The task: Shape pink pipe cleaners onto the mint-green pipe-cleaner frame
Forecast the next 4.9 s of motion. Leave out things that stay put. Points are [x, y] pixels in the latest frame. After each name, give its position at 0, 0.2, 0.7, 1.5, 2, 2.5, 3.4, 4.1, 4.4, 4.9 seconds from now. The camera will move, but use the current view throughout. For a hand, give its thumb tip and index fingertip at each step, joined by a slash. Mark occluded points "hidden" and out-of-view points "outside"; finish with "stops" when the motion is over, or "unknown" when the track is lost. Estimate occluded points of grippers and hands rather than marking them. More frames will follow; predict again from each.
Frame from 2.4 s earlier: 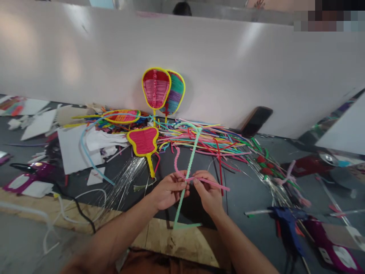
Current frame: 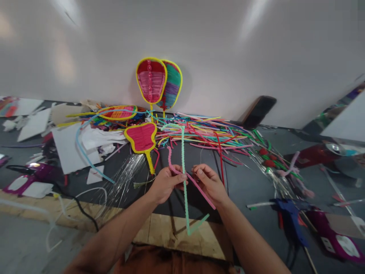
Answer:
mint-green pipe-cleaner frame: [185, 181] [185, 181] [187, 182] [187, 180] [186, 181] [185, 175] [183, 179] [187, 176] [188, 176] [191, 176]
left hand: [188, 175]/[182, 174] [189, 176]/[182, 175] [190, 177]/[185, 176] [188, 174]/[185, 175] [188, 178]/[184, 178] [187, 174]/[182, 174] [186, 171]/[182, 171] [188, 177]/[186, 172] [189, 178]/[188, 174] [192, 181]/[190, 177]
right hand: [197, 170]/[195, 172] [198, 170]/[196, 171] [196, 172]/[197, 173] [191, 176]/[190, 175] [189, 177]/[189, 179] [189, 178]/[187, 179] [198, 174]/[189, 172] [196, 179]/[189, 175] [195, 177]/[191, 177] [195, 177]/[196, 179]

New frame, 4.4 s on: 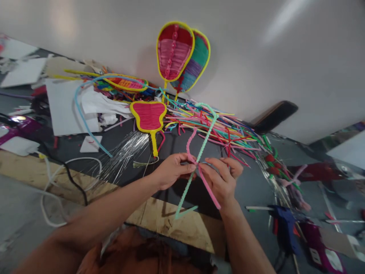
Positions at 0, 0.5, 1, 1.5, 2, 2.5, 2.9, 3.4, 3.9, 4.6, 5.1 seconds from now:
mint-green pipe-cleaner frame: [196, 164] [199, 165] [197, 170] [189, 163] [189, 166] [192, 177] [195, 181] [197, 171] [186, 158] [193, 165] [187, 163]
pink pipe cleaner: [197, 164] [200, 166] [201, 165] [192, 156] [192, 161] [199, 171] [201, 176] [198, 172] [191, 155] [197, 165] [195, 161]
left hand: [199, 167]/[196, 163] [201, 170]/[198, 166] [202, 174]/[199, 166] [197, 162]/[191, 157] [199, 164]/[190, 162] [202, 174]/[195, 173] [202, 178]/[198, 177] [201, 175]/[193, 173] [192, 154]/[184, 155] [197, 168]/[194, 168] [193, 160]/[190, 161]
right hand: [203, 168]/[199, 166] [204, 167]/[204, 170] [206, 165]/[204, 168] [208, 162]/[206, 162] [206, 162]/[203, 157] [212, 167]/[205, 161] [213, 164]/[210, 164] [208, 161]/[207, 167] [200, 167]/[197, 167] [209, 167]/[208, 169] [204, 169]/[203, 168]

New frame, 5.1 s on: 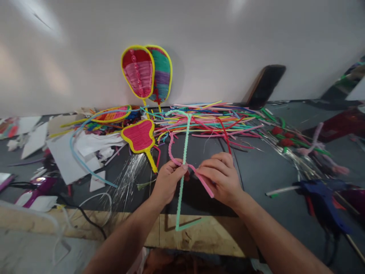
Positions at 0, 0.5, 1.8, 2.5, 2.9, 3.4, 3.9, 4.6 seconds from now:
mint-green pipe-cleaner frame: [184, 170] [184, 167] [191, 179] [181, 169] [175, 166] [179, 160] [181, 162] [178, 169]
pink pipe cleaner: [189, 167] [189, 167] [194, 177] [186, 168] [183, 163] [186, 161] [187, 168] [183, 169]
left hand: [188, 166]/[187, 167] [188, 167]/[186, 168] [196, 183]/[195, 185] [187, 167]/[184, 171] [181, 159]/[180, 165] [185, 162]/[184, 161] [188, 165]/[184, 172] [186, 169]/[181, 176]
right hand: [200, 172]/[197, 171] [201, 176]/[199, 177] [200, 184]/[198, 184] [194, 168]/[195, 173] [194, 175]/[186, 168] [198, 172]/[192, 169] [200, 174]/[197, 173] [209, 158]/[209, 159]

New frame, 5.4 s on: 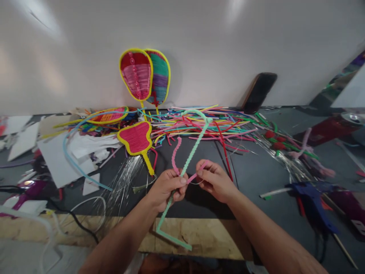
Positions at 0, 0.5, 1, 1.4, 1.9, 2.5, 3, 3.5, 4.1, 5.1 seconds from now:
mint-green pipe-cleaner frame: [183, 174] [172, 166] [187, 171] [182, 171] [173, 179] [180, 181] [169, 168] [184, 174] [177, 183] [172, 168]
pink pipe cleaner: [187, 181] [180, 167] [190, 176] [188, 173] [182, 174] [187, 181] [179, 167] [190, 178] [187, 180] [181, 168]
left hand: [189, 180]/[184, 185] [180, 165]/[178, 170] [192, 177]/[190, 180] [193, 177]/[189, 173] [184, 177]/[180, 179] [191, 184]/[186, 185] [180, 166]/[176, 169] [190, 180]/[190, 183] [189, 181]/[184, 184] [184, 168]/[181, 173]
right hand: [196, 170]/[199, 173] [190, 185]/[188, 186] [203, 166]/[204, 168] [202, 167]/[203, 166] [200, 165]/[197, 163] [199, 167]/[201, 170] [191, 185]/[190, 188] [203, 167]/[203, 170] [198, 170]/[195, 164] [196, 177]/[193, 179]

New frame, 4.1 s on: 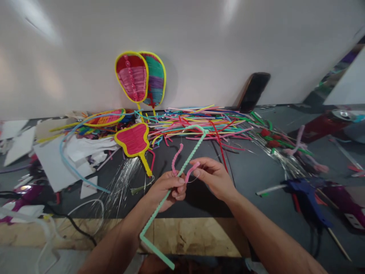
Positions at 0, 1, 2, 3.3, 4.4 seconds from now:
mint-green pipe-cleaner frame: [174, 183] [169, 168] [174, 181] [179, 172] [182, 170]
pink pipe cleaner: [184, 180] [178, 169] [183, 179] [184, 175] [182, 168]
left hand: [186, 181]/[181, 184] [181, 168]/[178, 173] [185, 181]/[181, 182] [185, 177]/[185, 180] [186, 171]/[184, 173]
right hand: [195, 170]/[192, 164] [193, 177]/[189, 179] [197, 165]/[194, 164] [198, 169]/[195, 170] [192, 167]/[193, 167]

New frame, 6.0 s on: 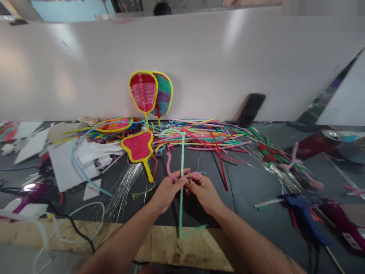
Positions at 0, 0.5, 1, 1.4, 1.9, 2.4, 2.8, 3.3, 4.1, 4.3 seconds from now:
mint-green pipe-cleaner frame: [182, 183] [175, 183] [174, 184] [176, 184] [173, 186] [172, 184] [170, 190] [180, 199] [178, 192] [174, 194]
pink pipe cleaner: [180, 179] [175, 178] [174, 181] [176, 180] [174, 182] [172, 181] [173, 181] [183, 191] [180, 188] [181, 184]
left hand: [187, 176]/[190, 170] [184, 175]/[180, 174] [186, 180]/[179, 174] [187, 181]/[186, 177] [187, 184]/[186, 181] [185, 178]/[183, 180] [187, 183]/[184, 184] [194, 201]/[196, 203] [191, 195]/[190, 198] [190, 187]/[190, 184]
right hand: [184, 180]/[183, 182] [193, 171]/[191, 169] [188, 178]/[187, 174] [191, 175]/[191, 175] [190, 178]/[189, 178] [193, 178]/[191, 173] [196, 171]/[193, 172] [195, 193]/[188, 190] [192, 179]/[192, 181] [195, 173]/[194, 174]

